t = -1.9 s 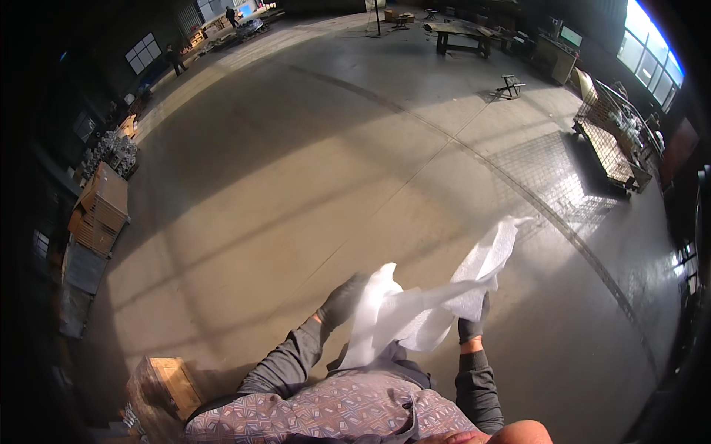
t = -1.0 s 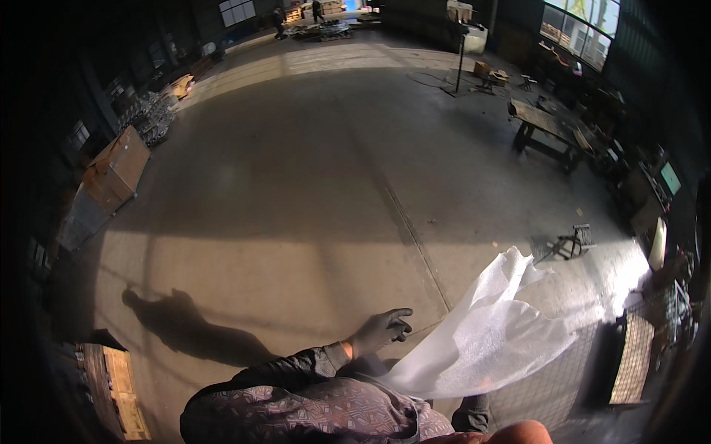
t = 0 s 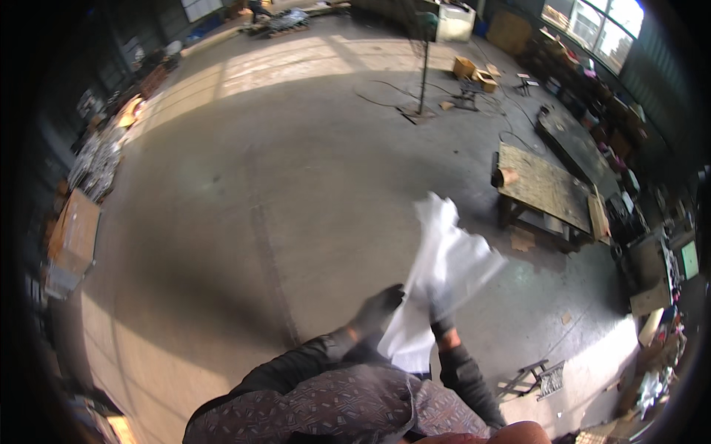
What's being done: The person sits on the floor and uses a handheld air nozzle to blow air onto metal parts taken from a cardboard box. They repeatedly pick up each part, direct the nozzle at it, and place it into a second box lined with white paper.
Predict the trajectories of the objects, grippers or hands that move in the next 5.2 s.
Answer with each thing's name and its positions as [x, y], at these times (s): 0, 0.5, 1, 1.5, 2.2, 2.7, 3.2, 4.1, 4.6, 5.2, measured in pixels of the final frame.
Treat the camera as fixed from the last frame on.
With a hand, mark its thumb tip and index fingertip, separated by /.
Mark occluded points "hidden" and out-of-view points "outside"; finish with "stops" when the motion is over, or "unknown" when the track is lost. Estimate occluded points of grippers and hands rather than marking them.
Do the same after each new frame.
white foam wrapping sheet: [435, 283] [475, 145] [481, 86] [490, 75] [488, 62] [475, 55] [463, 66] [461, 76] [462, 82] [459, 77]
left hand: [397, 304]/[400, 286] [472, 154]/[473, 157] [457, 69]/[455, 71] [473, 61]/[471, 62] [471, 53]/[468, 57] [461, 49]/[457, 53] [458, 57]/[454, 58] [461, 75]/[462, 78] stops
right hand: [433, 295]/[433, 283] [489, 148]/[485, 147] [510, 91]/[508, 92] [510, 80]/[511, 85] [505, 64]/[506, 66] [491, 55]/[494, 58] [480, 67]/[481, 68] [463, 83]/[465, 87] [465, 87]/[465, 91] [470, 86]/[470, 89]

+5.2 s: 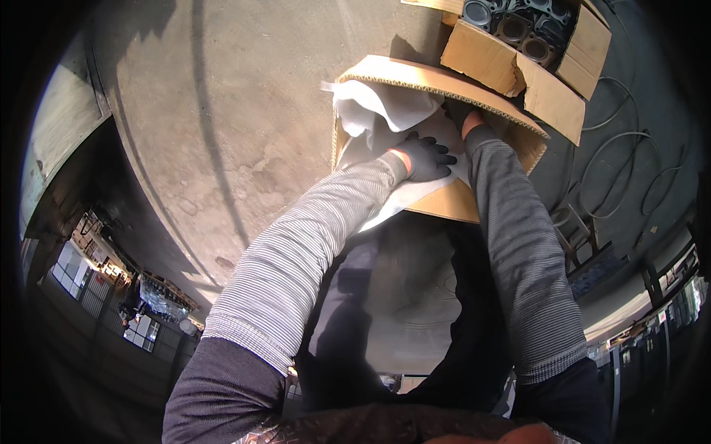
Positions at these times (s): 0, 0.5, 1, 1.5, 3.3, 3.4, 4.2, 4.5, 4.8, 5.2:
white foam wrapping sheet: [389, 133] [417, 136] [416, 141] [415, 135] [437, 152] stops
air blow gun with long nozzle: hidden hidden hidden hidden [644, 249] [644, 249] [644, 249] [664, 238] [685, 225] hidden
left hand: [445, 170]/[448, 157] [422, 111]/[417, 97] [424, 112]/[408, 101] [407, 155]/[403, 140] [579, 264]/[570, 262] [569, 269]/[558, 267] [625, 248]/[616, 241] [589, 236]/[572, 231] [582, 225]/[569, 221] [626, 219]/[623, 203]
right hand: [439, 85]/[441, 75] [441, 120]/[455, 107] [437, 131]/[450, 113] [443, 164]/[448, 145] [610, 298]/[605, 293] [605, 305]/[600, 300] [628, 254]/[624, 252] [618, 232]/[617, 223] [627, 225]/[627, 221] [686, 228]/[684, 220]

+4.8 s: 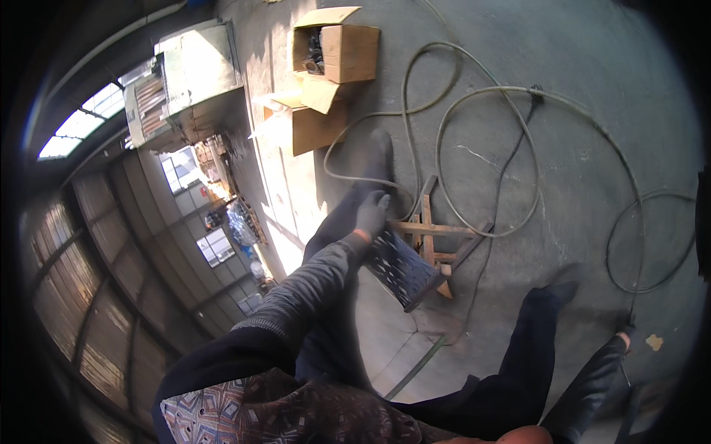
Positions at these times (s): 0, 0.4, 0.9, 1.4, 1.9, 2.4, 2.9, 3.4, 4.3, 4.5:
air blow gun with long nozzle: hidden hidden [232, 109] [278, 43] [349, 47] [290, 12] [260, 76] [293, 37] [372, 4] [368, 3]
gray flanged metal part: hidden hidden hidden [263, 80] [316, 57] [286, 79] [276, 104] [299, 86] [328, 56] [329, 56]
left hand: [391, 196]/[387, 193] [441, 201]/[445, 181] [218, 130]/[228, 123] [276, 117]/[282, 108] [330, 60]/[332, 53] [284, 76]/[292, 75] [269, 100]/[277, 93] [301, 79]/[304, 76] [345, 61]/[346, 57] [348, 60]/[348, 58]
right hand: [622, 324]/[628, 320] [674, 308]/[680, 295] [200, 152]/[211, 105] [265, 62]/[273, 44] [333, 59]/[340, 49] [289, 51]/[298, 42] [238, 96]/[246, 83] [272, 51]/[279, 42] [358, 27]/[366, 23] [353, 29]/[361, 24]

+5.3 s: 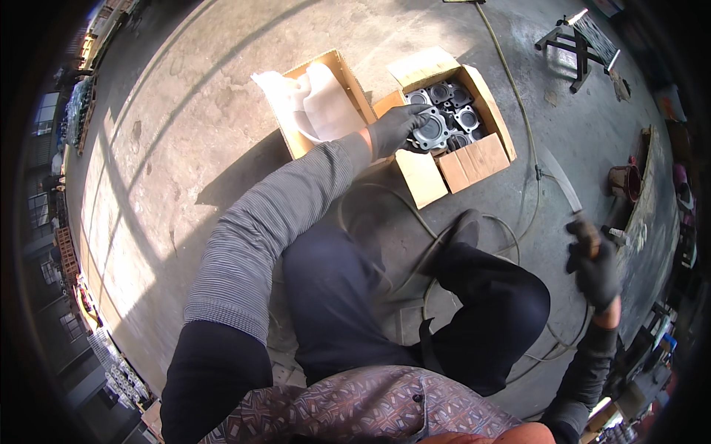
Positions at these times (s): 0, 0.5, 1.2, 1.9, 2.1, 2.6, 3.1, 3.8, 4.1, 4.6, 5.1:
air blow gun with long nozzle: [587, 233] [565, 269] [539, 174] [541, 164] [539, 166] [539, 169] [553, 202] [536, 226] [594, 229] [619, 308] [597, 347]
gray flanged metal part: [429, 129] [433, 148] [337, 102] [329, 102] [327, 101] [336, 101] [343, 93] stops
gray flanged metal part: hidden hidden [419, 101] [419, 101] [419, 101] [419, 101] [419, 101] [422, 102] [447, 91] [430, 171] [418, 212]
left hand: [430, 116]/[438, 115] [435, 132]/[448, 135] [335, 107]/[333, 106] [337, 111]/[337, 110] [336, 113]/[339, 112] [338, 106]/[339, 108] [340, 100]/[339, 101] [440, 120]/[441, 111] [448, 82]/[460, 82] [420, 167]/[434, 154] [411, 222]/[416, 188]
right hand: [565, 255]/[561, 236] [574, 282]/[569, 263] [531, 193]/[525, 177] [525, 179]/[520, 172] [524, 180]/[520, 174] [523, 181]/[520, 175] [542, 215]/[537, 200] [527, 237]/[525, 223] [578, 247]/[572, 227] [591, 332]/[589, 310] [583, 366]/[584, 345]

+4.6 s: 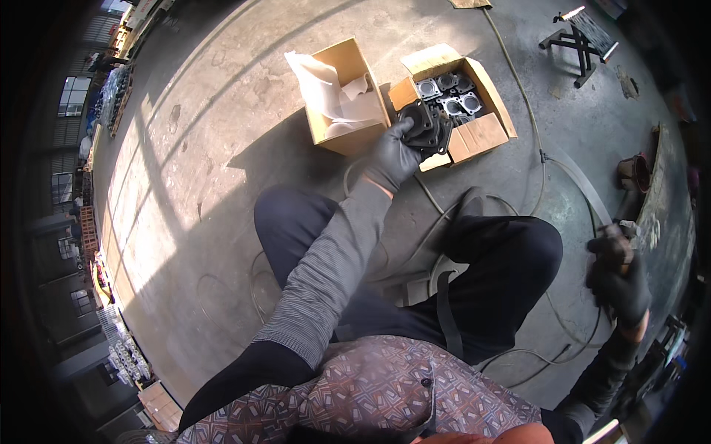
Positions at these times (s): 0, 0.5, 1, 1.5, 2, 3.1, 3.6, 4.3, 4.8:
air blow gun with long nozzle: [618, 244] [599, 284] [572, 302] [549, 316] [543, 321] [556, 321] [580, 282] [561, 153] [404, 54]
gray flanged metal part: [425, 128] [414, 162] [410, 173] [397, 185] [397, 188] [344, 204] [370, 202] [262, 119] [352, 90]
left hand: [414, 118]/[426, 110] [405, 160]/[410, 135] [390, 159]/[403, 152] [383, 174]/[385, 163] [370, 170]/[389, 164] [338, 177]/[365, 174] [354, 184]/[366, 173] [253, 112]/[271, 104] [363, 98]/[367, 90]
right hand: [592, 273]/[586, 250] [587, 310]/[584, 283] [561, 317]/[563, 294] [546, 332]/[546, 305] [540, 338]/[539, 311] [531, 346]/[527, 318] [552, 307]/[548, 290] [540, 175]/[528, 150] [395, 67]/[401, 66]

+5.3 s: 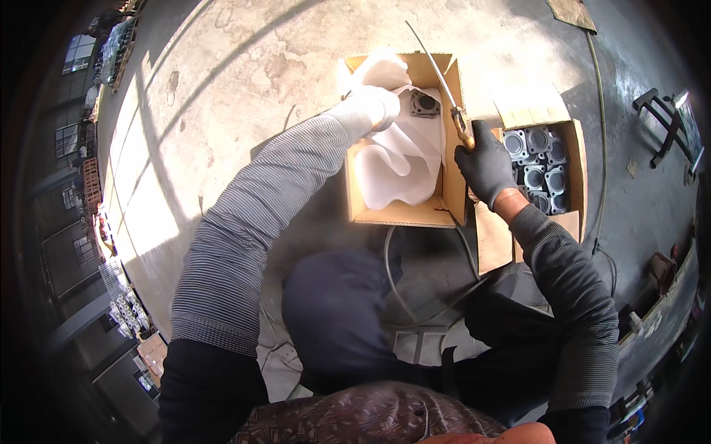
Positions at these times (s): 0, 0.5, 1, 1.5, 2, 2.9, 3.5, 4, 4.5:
white foam wrapping sheet: [398, 150] [398, 150] [398, 150] [398, 150] [398, 150] [408, 155] [416, 157] [410, 141] [412, 152]
air blow gun with long nozzle: [462, 128] [482, 130] [472, 131] [471, 132] [472, 130] [473, 122] [469, 124] [460, 124] [463, 124]
gray flanged metal part: [428, 127] [434, 98] [431, 97] stops
left hand: [385, 126]/[375, 129] [433, 113]/[427, 114] [429, 113]/[428, 111] [423, 108]/[423, 99] [423, 106]/[425, 92] [366, 161]/[368, 155] [392, 163]/[393, 159] [413, 180]/[415, 179] [394, 105]/[376, 92]
right hand: [464, 145]/[471, 135] [479, 149]/[486, 138] [467, 149]/[475, 139] [465, 150]/[471, 138] [464, 148]/[473, 137] [471, 145]/[478, 130] [469, 144]/[475, 127] stops

